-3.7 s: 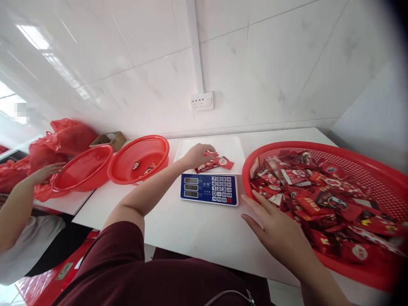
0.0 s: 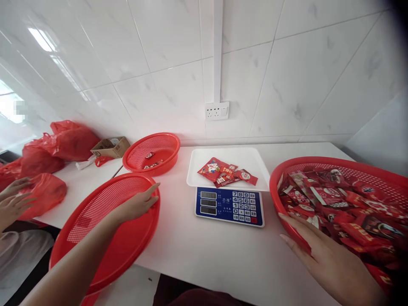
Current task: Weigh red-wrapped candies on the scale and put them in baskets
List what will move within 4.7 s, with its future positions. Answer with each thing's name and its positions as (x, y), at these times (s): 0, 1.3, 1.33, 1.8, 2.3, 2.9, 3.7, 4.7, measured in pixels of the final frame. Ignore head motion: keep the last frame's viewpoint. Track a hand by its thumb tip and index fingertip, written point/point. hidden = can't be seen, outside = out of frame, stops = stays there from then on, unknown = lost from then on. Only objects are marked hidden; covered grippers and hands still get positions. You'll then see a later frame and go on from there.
red plastic basket: (152, 154) (102, 176) (103, 177) (97, 186) (92, 191) (90, 183) (88, 174) (88, 174)
red plastic basket: (105, 229) (150, 226) (150, 226) (150, 226) (150, 226) (150, 226) (138, 230) (154, 175)
left hand: (156, 199)/(160, 186) (137, 183)/(124, 182) (137, 184)/(124, 183) (138, 192)/(123, 194) (134, 194)/(120, 198) unknown
right hand: (284, 238)/(281, 218) (285, 237)/(282, 216) (285, 237)/(282, 216) (285, 239)/(282, 218) (286, 238)/(282, 218) (223, 273)/(211, 244) (183, 249)/(177, 225) (237, 246)/(232, 240)

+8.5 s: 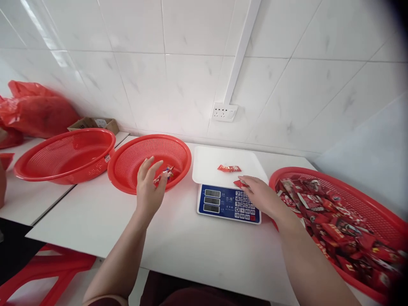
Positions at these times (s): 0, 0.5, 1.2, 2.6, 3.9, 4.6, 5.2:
long dark red candy packet: (182, 191) (160, 182) stops
red candy packet with round white logo: (240, 183) (245, 181) hidden hidden (162, 173) stops
small red and white candy: (235, 168) (235, 168) (238, 169) (174, 161) stops
long pink candy packet: hidden hidden hidden hidden (295, 184) (276, 168) (235, 173)
left hand: (165, 174)/(163, 163) (208, 202)/(213, 200) (204, 202)/(209, 201) (203, 203)/(209, 202) (269, 217)/(276, 217) (241, 188)/(239, 185) (231, 180)/(230, 178)
right hand: (243, 184)/(236, 177) (238, 182)/(242, 185) (238, 169)/(236, 169) (181, 153)/(178, 142) (283, 199)/(291, 186) (278, 174)/(269, 167) (284, 192)/(282, 184)

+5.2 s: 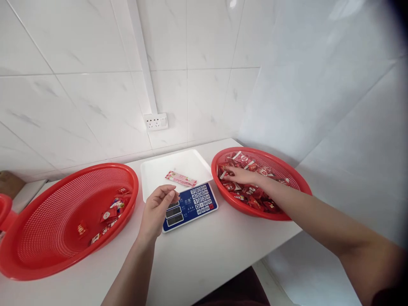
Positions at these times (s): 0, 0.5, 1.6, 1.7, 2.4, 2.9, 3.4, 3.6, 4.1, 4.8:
square red packet with gold print: hidden hidden (228, 165) (228, 158) (181, 169) stops
left hand: (174, 191)/(175, 189) (175, 191)/(176, 190) (177, 192)/(179, 191) (177, 192)/(179, 190) (165, 191)/(167, 188) (163, 189)/(163, 185) (167, 190)/(166, 186) (167, 189)/(167, 185) (166, 189)/(166, 186) (154, 187)/(155, 184)
right hand: (223, 175)/(221, 169) (228, 170)/(229, 170) (231, 162)/(231, 162) (232, 153)/(232, 153) (212, 157)/(210, 153) (250, 196)/(241, 184) (255, 176)/(255, 179) (256, 172)/(255, 173) (253, 166)/(251, 165) (193, 164)/(190, 162)

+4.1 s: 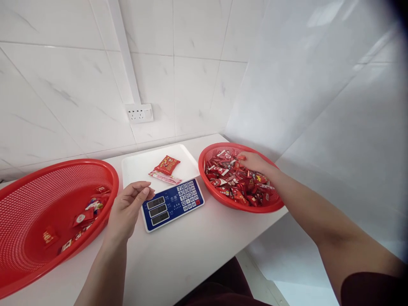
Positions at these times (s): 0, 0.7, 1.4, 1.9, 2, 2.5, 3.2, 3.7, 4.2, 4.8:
small red packet with gold lettering: hidden (184, 163) (166, 175) stops
red candy packet with white flower print: hidden (183, 169) (169, 181) (169, 181) (169, 181) (169, 181) (168, 182) (201, 173) hidden hidden
left hand: (149, 188)/(149, 184) (134, 187)/(136, 183) (100, 188)/(102, 184) (66, 195)/(73, 189) (68, 194)/(74, 189) (75, 195)/(78, 188) (59, 201)/(62, 194) (80, 195)/(77, 191) (101, 191)/(98, 186) (106, 192)/(109, 186)
right hand: (238, 161)/(236, 160) (179, 160)/(176, 158) (216, 173)/(211, 166) (234, 184)/(234, 175) (233, 184)/(233, 176) (209, 179)/(205, 173) (170, 180)/(169, 169) (206, 164)/(200, 159) unknown

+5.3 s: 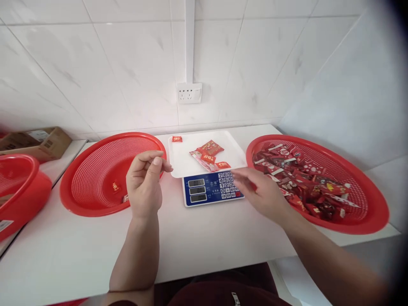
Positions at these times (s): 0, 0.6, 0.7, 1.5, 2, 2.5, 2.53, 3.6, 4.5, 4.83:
red plastic basket: (20, 196) (20, 196) (20, 196) (20, 196) (20, 196) (20, 196) (20, 196) (20, 196) outside outside
red plastic basket: (112, 173) (112, 173) (112, 173) (112, 173) (112, 173) (112, 173) (112, 173) (103, 172) (86, 156) (86, 156)
square red packet with gold print: (211, 149) (211, 149) (211, 149) (211, 149) (220, 146) (204, 147) (205, 147) (200, 145) stops
small red candy with gold lettering: (177, 139) (177, 139) (177, 139) (191, 142) (201, 145) hidden hidden (188, 143) stops
small red packet with gold lettering: (208, 158) (208, 158) (208, 158) (208, 158) (204, 157) (199, 156) (200, 156) (189, 154) stops
small red packet with gold lettering: (222, 165) (222, 165) (222, 165) (222, 165) (224, 162) (206, 158) (206, 158) (202, 156) stops
left hand: (160, 158)/(162, 154) (165, 156)/(166, 154) (170, 156)/(171, 153) (196, 145)/(190, 140) (231, 166)/(224, 147) (209, 160)/(204, 145) (209, 160)/(203, 144) (112, 200)/(120, 192) (11, 216)/outside (63, 200)/(52, 192)
right hand: (236, 180)/(230, 171) (225, 214)/(221, 212) (225, 214)/(220, 213) (227, 221)/(220, 221) (228, 225)/(220, 225) (226, 225)/(219, 225) (226, 225)/(219, 225) (224, 223)/(219, 223) (225, 219)/(220, 219) (226, 219)/(220, 220)

